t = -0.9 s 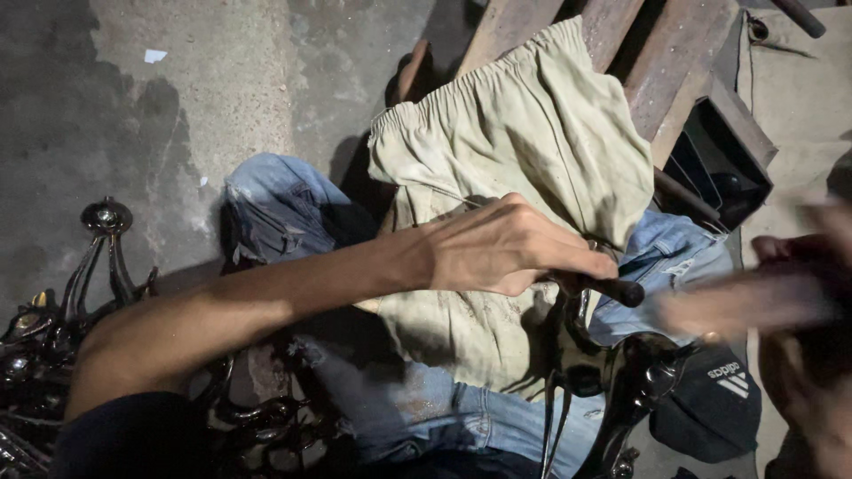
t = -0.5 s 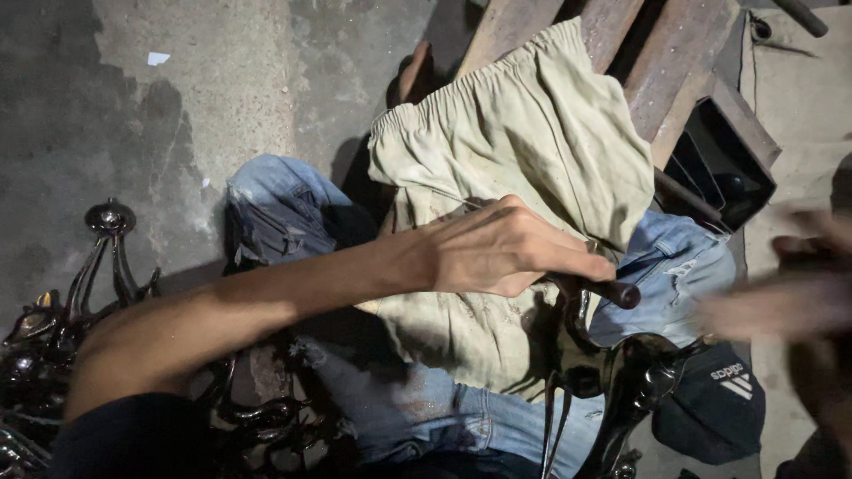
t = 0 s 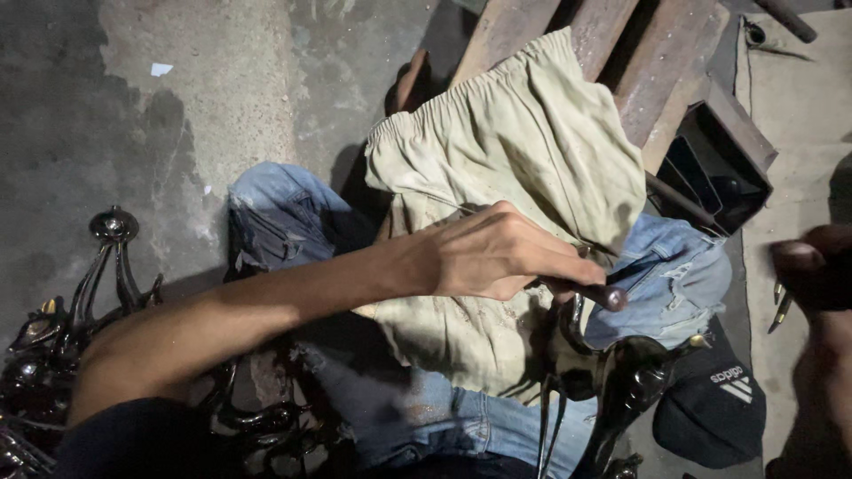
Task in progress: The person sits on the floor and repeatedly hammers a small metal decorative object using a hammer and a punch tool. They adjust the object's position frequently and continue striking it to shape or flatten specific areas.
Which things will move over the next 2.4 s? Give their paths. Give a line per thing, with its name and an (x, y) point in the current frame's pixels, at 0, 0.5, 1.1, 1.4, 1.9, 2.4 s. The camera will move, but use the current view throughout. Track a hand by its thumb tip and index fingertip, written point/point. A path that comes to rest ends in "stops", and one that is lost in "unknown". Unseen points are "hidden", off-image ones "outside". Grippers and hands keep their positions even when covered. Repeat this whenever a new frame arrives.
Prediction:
wooden block mallet: (743, 301) (712, 293) (709, 299) (754, 299) (772, 321) (744, 342)
dark metal punch: (599, 293) (597, 289) (686, 281) (694, 289) (682, 303) (669, 314)
left hand: (535, 262)/(597, 278) (543, 261)/(594, 279) (626, 273)/(697, 272) (612, 264)/(706, 271) (608, 266)/(690, 287) (592, 271)/(686, 297)
right hand: (738, 304)/(759, 262) (750, 311)/(758, 225) (658, 297)/(676, 276) (728, 304)/(744, 300) (755, 333)/(788, 301) (737, 341)/(765, 310)

